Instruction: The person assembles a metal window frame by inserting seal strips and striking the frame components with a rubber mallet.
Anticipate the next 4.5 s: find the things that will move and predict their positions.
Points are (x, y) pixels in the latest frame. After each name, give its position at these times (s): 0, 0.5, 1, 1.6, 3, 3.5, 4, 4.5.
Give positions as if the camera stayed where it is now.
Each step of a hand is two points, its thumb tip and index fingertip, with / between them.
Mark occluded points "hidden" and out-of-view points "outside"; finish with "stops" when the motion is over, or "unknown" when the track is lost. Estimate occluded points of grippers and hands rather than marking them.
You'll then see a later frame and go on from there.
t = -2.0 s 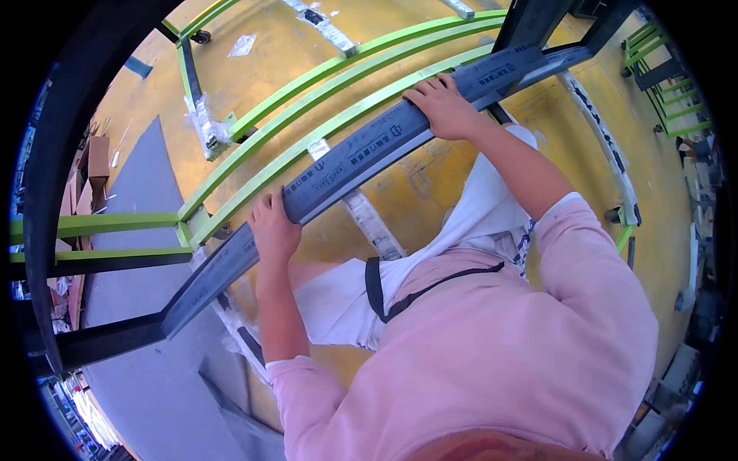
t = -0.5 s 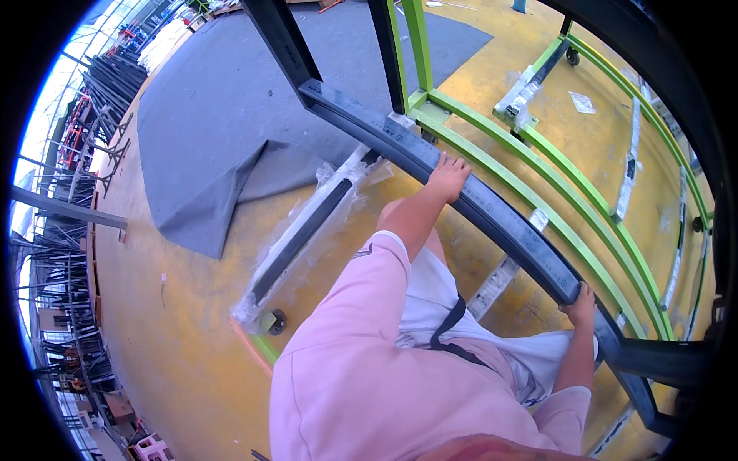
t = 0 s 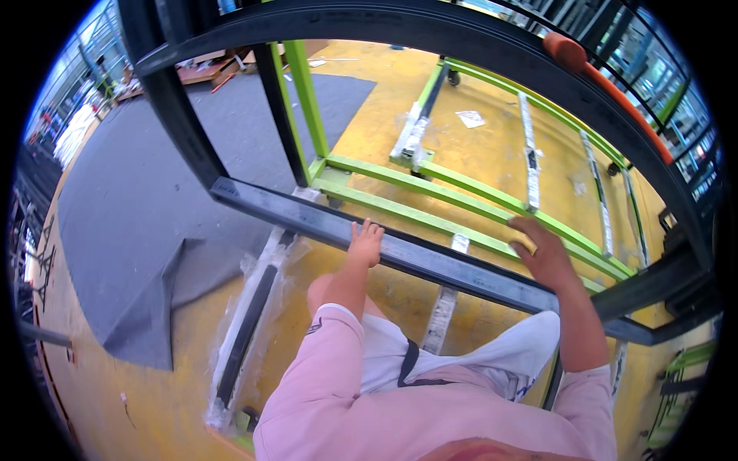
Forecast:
orange rubber mallet: (600, 78) hidden hidden (566, 329) (577, 303) (587, 341) (487, 253) (404, 238)
long dark metal strip with printed film: (404, 252) (431, 262) (442, 274) (428, 269) (429, 270) (405, 259) (381, 241) (330, 227)
left hand: (372, 248)/(381, 230) (322, 225)/(316, 237) (323, 219)/(318, 227) (306, 211)/(306, 222) (315, 212)/(317, 224) (330, 217)/(326, 239) (346, 221)/(330, 244) (233, 185)/(223, 214)

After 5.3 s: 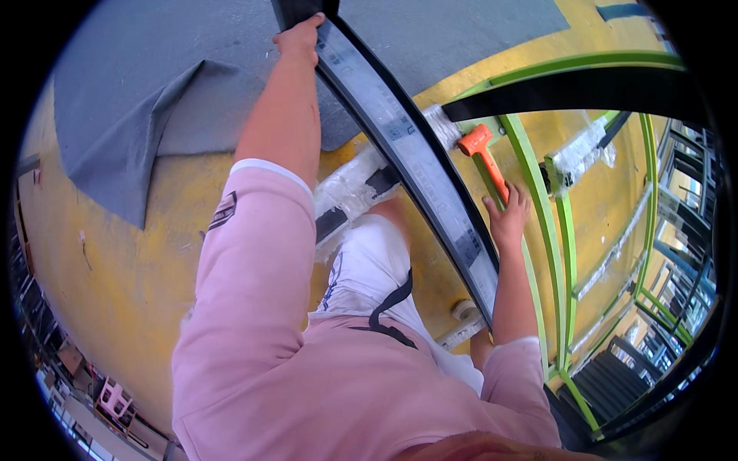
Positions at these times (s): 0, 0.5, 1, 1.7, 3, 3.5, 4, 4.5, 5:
orange rubber mallet: (490, 165) (492, 168) (492, 168) (492, 168) (354, 47) (353, 74) (471, 291) (511, 345) (513, 366)
long dark metal strip with printed film: (427, 171) (417, 156) (413, 160) (413, 163) (434, 171) (437, 174) (456, 211) (456, 208) (466, 219)
left hand: (323, 15)/(284, 38) (323, 15)/(284, 36) (322, 23)/(282, 42) (321, 26)/(309, 40) (380, 83)/(356, 101) (379, 85)/(359, 98) (372, 69)/(371, 94) (363, 61)/(352, 66) (356, 46)/(352, 55)
right hand: (481, 207)/(504, 188) (463, 273)/(486, 251) (462, 274)/(483, 256) (461, 276)/(484, 253) (371, 89)/(372, 63) (377, 115)/(382, 82) (441, 318)/(464, 306) (480, 345)/(493, 346) (501, 359)/(506, 364)

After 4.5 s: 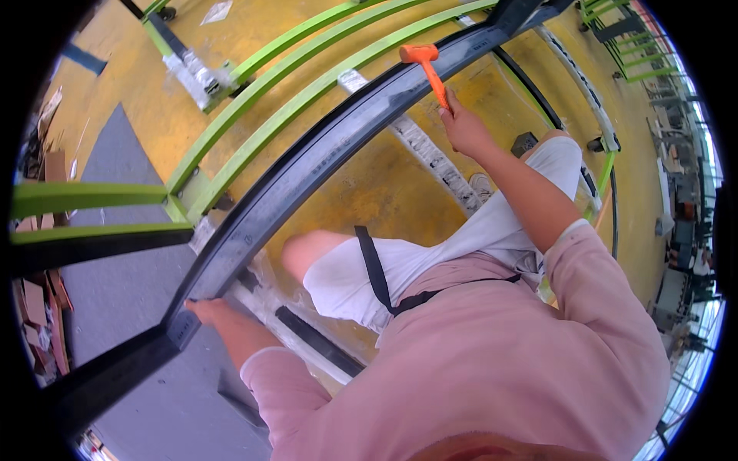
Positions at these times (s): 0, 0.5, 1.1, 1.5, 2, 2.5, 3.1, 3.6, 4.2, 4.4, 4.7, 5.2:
orange rubber mallet: (432, 78) (485, 56) (505, 55) (490, 56) (473, 115) (526, 170) hidden hidden (640, 61) (654, 109) (681, 112) (668, 109)
long dark metal strip with printed film: (311, 159) (323, 143) (343, 120) (340, 128) (353, 122) stops
left hand: (185, 293)/(195, 293) (176, 298)/(188, 293) (334, 173)/(312, 138) (340, 167)/(318, 133) (337, 171)/(314, 137) (442, 102)/(423, 97) unknown
right hand: (446, 117)/(451, 95) (482, 72)/(491, 63) (493, 68)/(500, 60) (485, 77)/(488, 64) (463, 142)/(474, 134) (525, 169)/(527, 174) unknown

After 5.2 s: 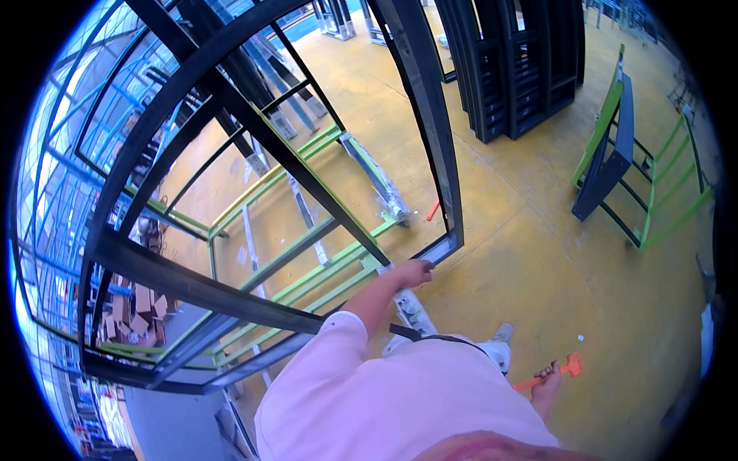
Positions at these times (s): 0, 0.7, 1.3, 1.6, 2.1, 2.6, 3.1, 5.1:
orange rubber mallet: (549, 376) (630, 281) (671, 289) (682, 239) (647, 176) (649, 187) (693, 173) hidden
dark grey metal window sash: (608, 156) (608, 156) (608, 156) (592, 151) (600, 195) (582, 260) (543, 265) hidden
left hand: (429, 275)/(430, 264) (537, 228)/(530, 224) (626, 147)/(622, 156) (611, 148)/(612, 148) (624, 229)/(618, 228) (622, 330)/(612, 326) (648, 425)/(658, 380) unknown
right hand: (560, 361)/(555, 365) (626, 279)/(623, 279) (667, 288)/(666, 290) (680, 241)/(679, 243) (646, 168)/(640, 164) (650, 181)/(638, 172) (688, 169)/(687, 160) unknown

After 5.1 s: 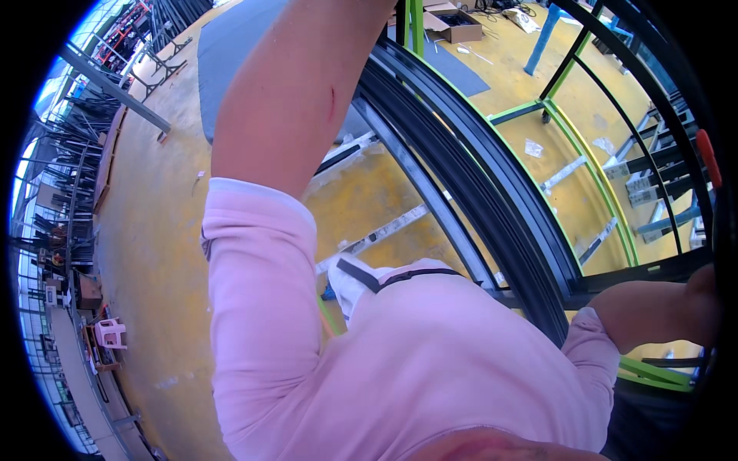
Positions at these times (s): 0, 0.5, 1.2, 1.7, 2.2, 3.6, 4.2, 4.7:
orange rubber mallet: hidden hidden (649, 94) (643, 94) (630, 48) (522, 235) (530, 233) (535, 243)
dark grey metal window sash: hidden (512, 94) (506, 54) (514, 63) (549, 101) (550, 91) (561, 98) (573, 123)

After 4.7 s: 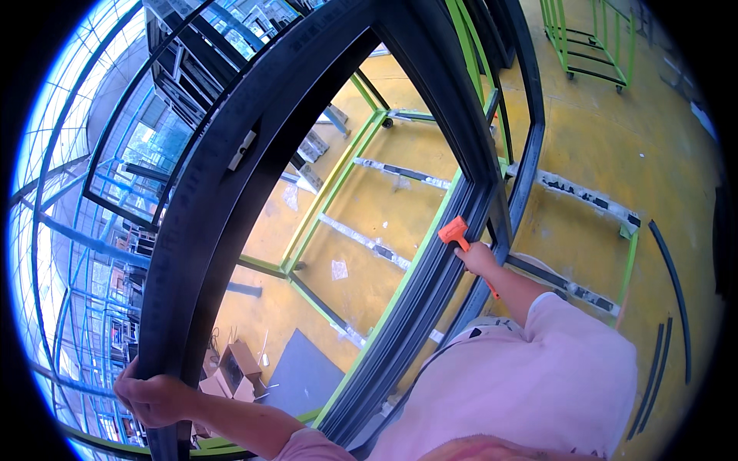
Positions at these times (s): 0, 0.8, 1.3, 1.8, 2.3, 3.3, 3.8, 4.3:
orange rubber mallet: (465, 245) (379, 350) outside outside outside (429, 405) (448, 378) (467, 347)
dark grey metal window sash: (317, 254) (290, 333) stops
left hand: (119, 383)/(135, 361) outside outside outside outside outside outside outside
right hand: (456, 252)/(465, 259) (380, 352)/(380, 352) outside outside outside (433, 412)/(436, 404) (452, 392)/(452, 385) (473, 346)/(474, 341)

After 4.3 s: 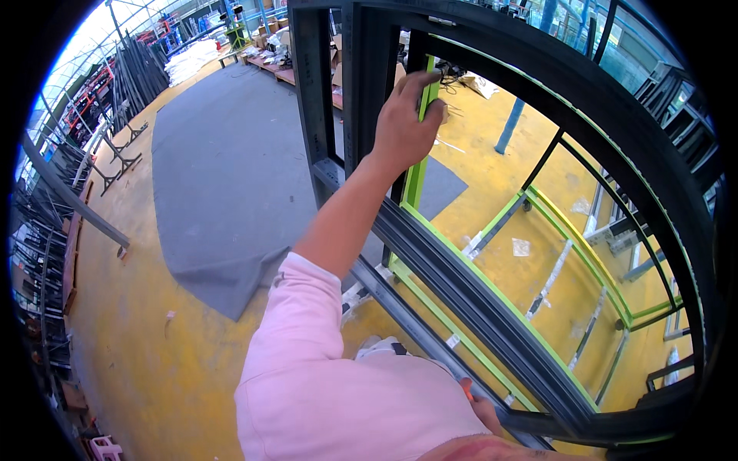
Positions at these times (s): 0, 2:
left hand: (442, 104)/(436, 77) (526, 30)/(514, 6)
right hand: (470, 399)/(469, 398) (372, 433)/(371, 434)

